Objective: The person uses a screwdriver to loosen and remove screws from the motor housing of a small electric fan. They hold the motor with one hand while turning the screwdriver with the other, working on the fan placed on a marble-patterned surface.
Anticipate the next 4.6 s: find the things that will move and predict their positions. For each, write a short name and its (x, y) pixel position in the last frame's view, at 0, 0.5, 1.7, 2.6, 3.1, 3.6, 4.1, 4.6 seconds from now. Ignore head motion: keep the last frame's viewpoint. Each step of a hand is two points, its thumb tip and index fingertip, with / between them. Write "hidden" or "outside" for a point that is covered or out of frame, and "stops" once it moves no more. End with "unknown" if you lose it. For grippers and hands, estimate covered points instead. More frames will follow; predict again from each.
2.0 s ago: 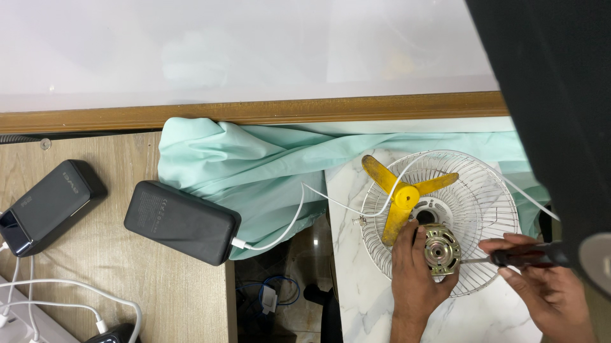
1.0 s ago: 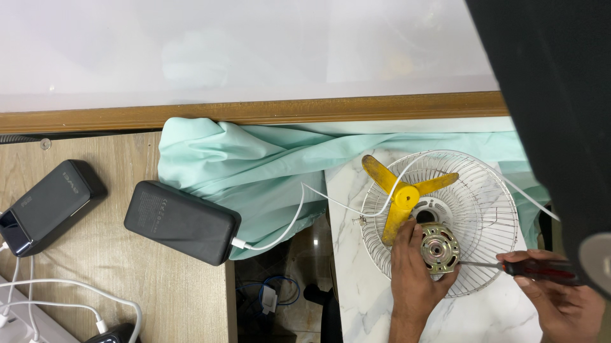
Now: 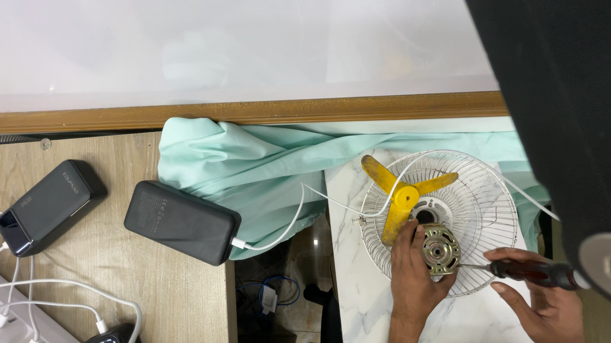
screwdriver with dark red and black handle: (517, 271) (512, 279) (508, 284) (510, 292) (514, 283) (512, 291) (521, 289) (516, 295)
right hand: (501, 286)/(506, 259) (498, 287)/(500, 262) (477, 285)/(498, 265) (492, 293)/(513, 281) (503, 293)/(499, 272) (496, 300)/(512, 277) (521, 297)/(527, 304) (504, 301)/(497, 279)

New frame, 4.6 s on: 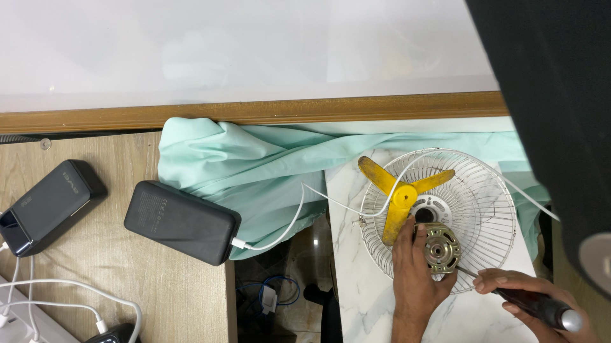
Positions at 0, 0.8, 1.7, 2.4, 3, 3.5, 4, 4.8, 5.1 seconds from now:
screwdriver with dark red and black handle: (516, 295) (520, 310) (519, 296) (535, 305) (525, 288) (529, 291) (514, 287) (468, 208) (470, 207)
round metal fan motor: (438, 250) (439, 252) (445, 258) (443, 258) (447, 259) (441, 256) stops
right hand: (504, 301)/(496, 279) (512, 340)/(515, 332) (502, 313)/(522, 313) (541, 313)/(542, 309) (522, 284)/(524, 300) (534, 276)/(530, 290) (506, 292)/(507, 270) (449, 209)/(431, 177) (446, 202)/(444, 185)

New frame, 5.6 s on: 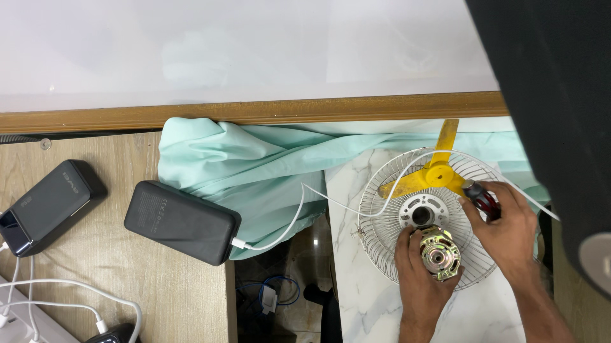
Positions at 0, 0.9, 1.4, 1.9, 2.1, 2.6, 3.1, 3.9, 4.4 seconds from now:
screwdriver with dark red and black handle: (489, 208) (539, 274) (530, 272) (529, 274) (525, 280) (532, 276) (537, 273) (534, 278) (525, 272)
yellow three-blade fan propeller: (438, 176) (415, 173) stops
left hand: (461, 271)/(419, 232) (452, 259)/(410, 230) (455, 260)/(411, 228) stops
right hand: (466, 201)/(481, 185) (552, 283)/(552, 286) (526, 277)/(549, 268) (519, 286)/(542, 265) (524, 292)/(529, 291) (556, 293)/(534, 278) (557, 288)/(548, 284) (536, 277)/(543, 293) (536, 284)/(518, 269)

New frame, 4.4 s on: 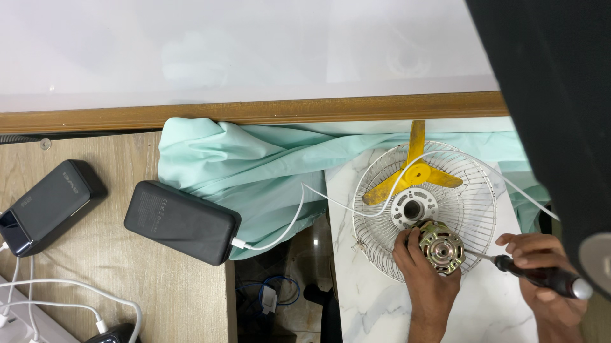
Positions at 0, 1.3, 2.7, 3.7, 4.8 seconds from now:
screwdriver with dark red and black handle: (525, 271) (536, 275) (522, 270) (514, 267) (508, 252)
left hand: (457, 262)/(417, 228) (465, 260)/(441, 228) (458, 254)/(418, 224) stops
right hand: (536, 283)/(518, 267) (556, 274)/(547, 285) (507, 277)/(518, 259) (478, 269)/(507, 251) (486, 255)/(500, 236)

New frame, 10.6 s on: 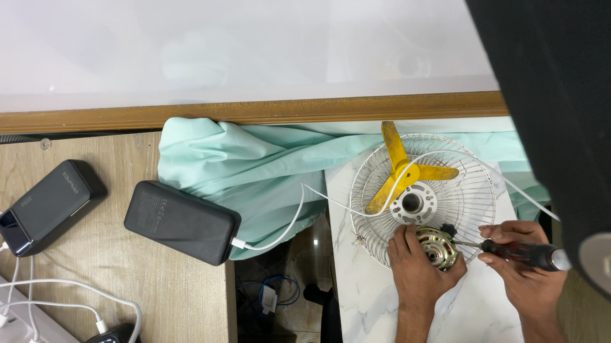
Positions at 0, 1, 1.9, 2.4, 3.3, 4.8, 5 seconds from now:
right hand: (481, 255)/(494, 239) (488, 253)/(497, 227) (482, 252)/(495, 238) (489, 254)/(498, 233) (486, 254)/(498, 233) (486, 254)/(501, 223) (484, 254)/(497, 235)

